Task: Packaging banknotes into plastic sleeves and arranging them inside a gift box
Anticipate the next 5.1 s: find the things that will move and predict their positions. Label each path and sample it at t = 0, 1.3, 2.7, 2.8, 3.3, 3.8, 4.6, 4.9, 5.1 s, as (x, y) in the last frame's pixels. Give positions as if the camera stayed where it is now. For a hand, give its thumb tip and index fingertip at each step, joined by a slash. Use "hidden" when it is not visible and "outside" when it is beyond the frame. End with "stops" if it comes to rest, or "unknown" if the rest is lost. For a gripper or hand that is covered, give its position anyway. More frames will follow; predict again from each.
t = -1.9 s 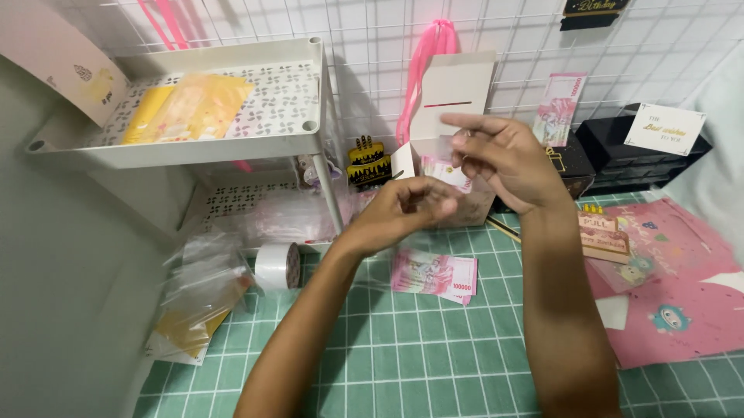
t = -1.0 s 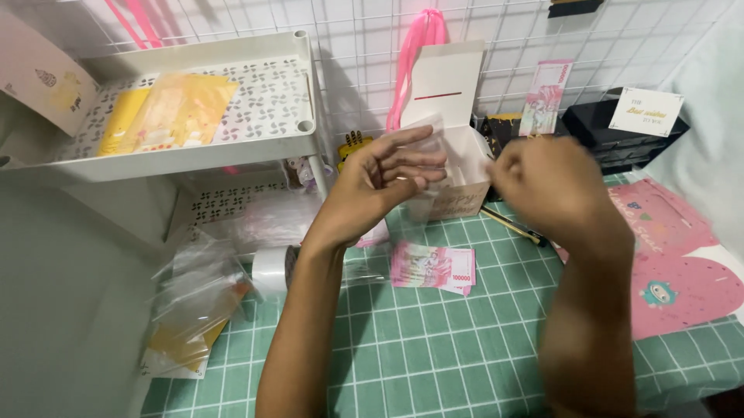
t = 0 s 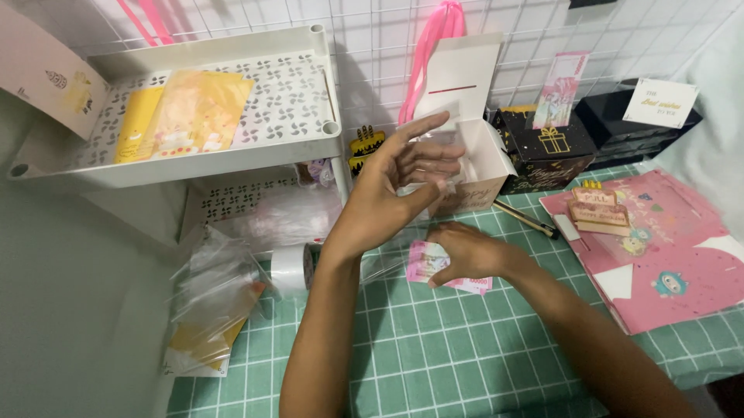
clear plastic sleeve strip: (428, 174) (445, 174) (443, 146) (444, 141) (445, 136) (441, 133) (446, 153) stops
pink 100000 rupiah banknote: (436, 266) (491, 251) (495, 213) (490, 208) (483, 190) (467, 190) (481, 190) (489, 188) (488, 181)
stack of pink banknotes: (450, 275) (499, 260) (508, 262) stops
left hand: (444, 187)/(446, 119) (458, 191)/(463, 123) (462, 189)/(438, 97) (462, 185)/(436, 97) (468, 184)/(435, 91) (464, 179)/(421, 86) (474, 197)/(431, 102) (472, 195)/(434, 112) (476, 198)/(443, 115)
right hand: (432, 288)/(432, 255) (479, 243)/(487, 232) (460, 185)/(463, 177) (457, 180)/(489, 168) (468, 152)/(508, 153) (460, 145)/(496, 157) (477, 179)/(517, 169) (486, 173)/(531, 167) (485, 172)/(528, 165)

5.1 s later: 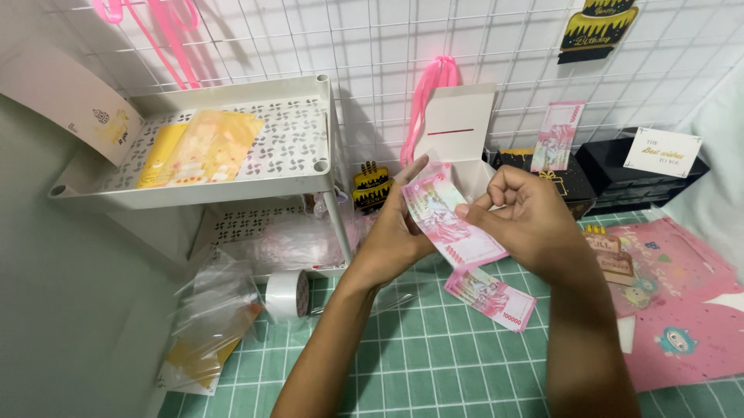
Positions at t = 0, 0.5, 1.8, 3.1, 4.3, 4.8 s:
clear plastic sleeve strip: (432, 195) (432, 197) (439, 204) (468, 204) (484, 202) (484, 204)
pink 100000 rupiah banknote: (453, 222) (452, 226) (460, 236) (493, 245) (497, 226) (490, 226)
left hand: (454, 237)/(428, 158) (460, 241)/(420, 166) (464, 254)/(419, 171) (505, 259)/(426, 159) (494, 272)/(448, 155) (508, 254)/(459, 161)
right hand: (463, 212)/(502, 209) (459, 233)/(481, 220) (493, 257)/(472, 253) (505, 275)/(495, 270) (510, 267)/(511, 275) (505, 272)/(508, 281)

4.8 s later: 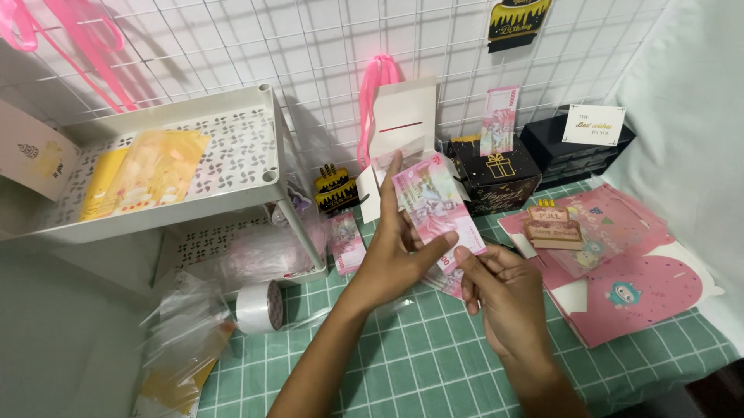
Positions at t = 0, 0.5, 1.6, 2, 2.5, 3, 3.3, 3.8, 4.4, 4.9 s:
clear plastic sleeve strip: (428, 192) (431, 199) (436, 222) (432, 205) (435, 204) (443, 203) (447, 204) (449, 198) (445, 203) (433, 241)
pink 100000 rupiah banknote: (438, 211) (440, 215) (437, 202) (437, 208) (442, 212) (448, 212) (452, 212) (453, 204) (448, 202) (432, 239)
left hand: (454, 235)/(400, 154) (448, 226)/(412, 158) (426, 253)/(403, 163) (430, 259)/(401, 159) (437, 260)/(404, 158) (440, 260)/(422, 167) (434, 258)/(427, 167) (444, 265)/(429, 168) (454, 266)/(413, 162) (387, 184)/(403, 161)
right hand: (458, 252)/(463, 260) (458, 254)/(480, 215) (468, 247)/(462, 224) (479, 238)/(463, 235) (471, 259)/(487, 240) (475, 253)/(473, 244) (475, 251)/(472, 245) (472, 239)/(474, 244) (472, 244)/(464, 235) (463, 280)/(455, 273)

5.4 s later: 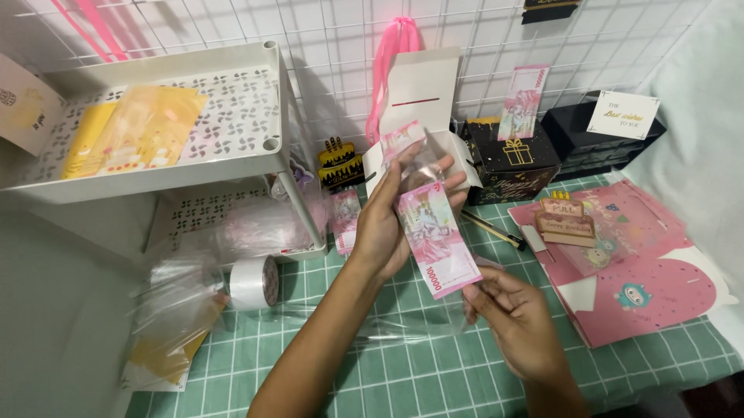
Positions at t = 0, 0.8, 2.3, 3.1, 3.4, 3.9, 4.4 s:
clear plastic sleeve strip: (439, 244) (446, 238) (438, 234) (438, 233) (440, 227) (432, 228) (434, 229)
pink 100000 rupiah banknote: (437, 240) (443, 228) (437, 225) (437, 222) (441, 212) (430, 208) (436, 213)
left hand: (396, 164)/(423, 147) (398, 166)/(428, 148) (397, 164)/(447, 162) (416, 173)/(443, 153) (443, 195)/(459, 168) (438, 194)/(453, 179) (444, 197)/(463, 187)
right hand: (467, 295)/(459, 274) (473, 281)/(470, 260) (452, 280)/(451, 272) (453, 276)/(445, 268) (457, 268)/(451, 270) (450, 282)/(445, 269) (446, 272)/(452, 265)

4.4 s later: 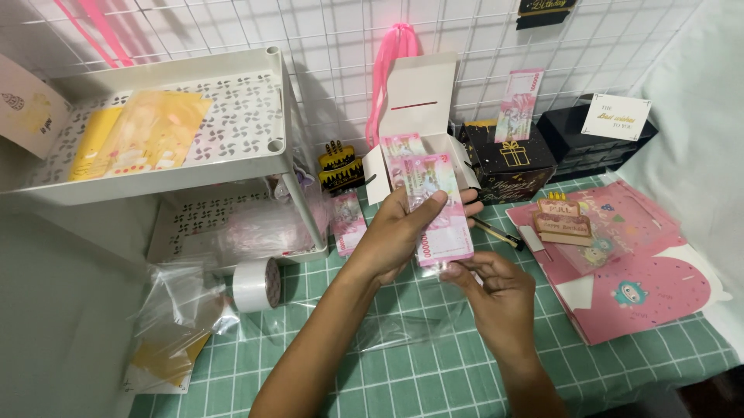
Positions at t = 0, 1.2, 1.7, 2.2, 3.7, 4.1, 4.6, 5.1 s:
clear plastic sleeve strip: (435, 226) (425, 228) (424, 219) (415, 224) (420, 205) (420, 185) (411, 192) (413, 179)
pink 100000 rupiah banknote: (437, 210) (434, 185) (426, 158) (420, 174) (409, 171) (409, 171) (409, 171) hidden
pink 100000 rupiah banknote: hidden (460, 272) (460, 272) (460, 272) (451, 262) (457, 266) (454, 256) (450, 250)
left hand: (445, 195)/(463, 185) (403, 155)/(459, 204) (434, 260)/(447, 262) (414, 243)/(423, 234) (431, 207)/(426, 177) (426, 230)/(412, 135) (423, 199)/(406, 130) (415, 203)/(408, 134)
right hand: (447, 269)/(453, 262) (442, 171)/(438, 145) (452, 129)/(452, 109) (431, 155)/(427, 162) (456, 280)/(472, 246) (459, 272)/(467, 253) (458, 245)/(457, 236) (456, 241)/(458, 227)

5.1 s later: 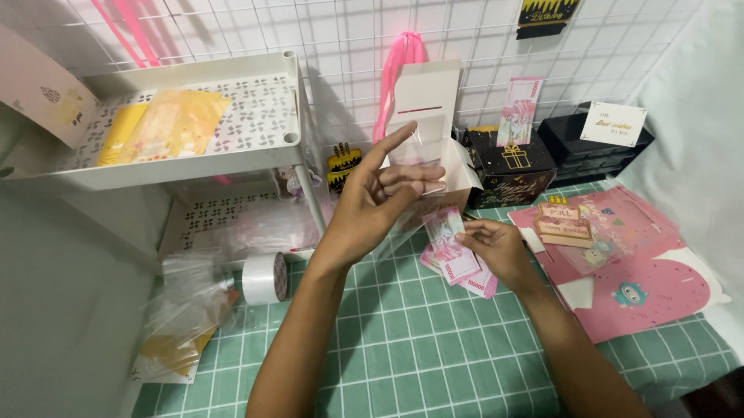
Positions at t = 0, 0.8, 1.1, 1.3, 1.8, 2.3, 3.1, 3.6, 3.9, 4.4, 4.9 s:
clear plastic sleeve strip: (416, 168) (418, 182) (420, 183) (424, 177) (417, 158) (419, 153) (420, 160) (417, 172) (413, 192) (414, 188) (412, 182)
pink 100000 rupiah banknote: (451, 245) (459, 250) (462, 261) (475, 269) (452, 210) (449, 196) (444, 189) (443, 178) (442, 182) (435, 182) (434, 170)
left hand: (417, 190)/(412, 126) (427, 175)/(429, 136) (421, 166)/(427, 136) (421, 166)/(432, 135) (405, 159)/(416, 121) (401, 155)/(403, 115) (407, 161)/(407, 109) (415, 179)/(406, 113) (408, 204)/(405, 125) (412, 209)/(398, 127) (417, 200)/(397, 118)
right hand: (457, 238)/(459, 225) (462, 231)/(456, 230) (461, 246)/(461, 240) (465, 239)/(462, 236) (436, 182)/(467, 173) (446, 168)/(471, 173) (441, 162)/(464, 169) (442, 151)/(471, 163) (441, 156)/(468, 160) (439, 197)/(451, 177) (467, 185)/(438, 176)

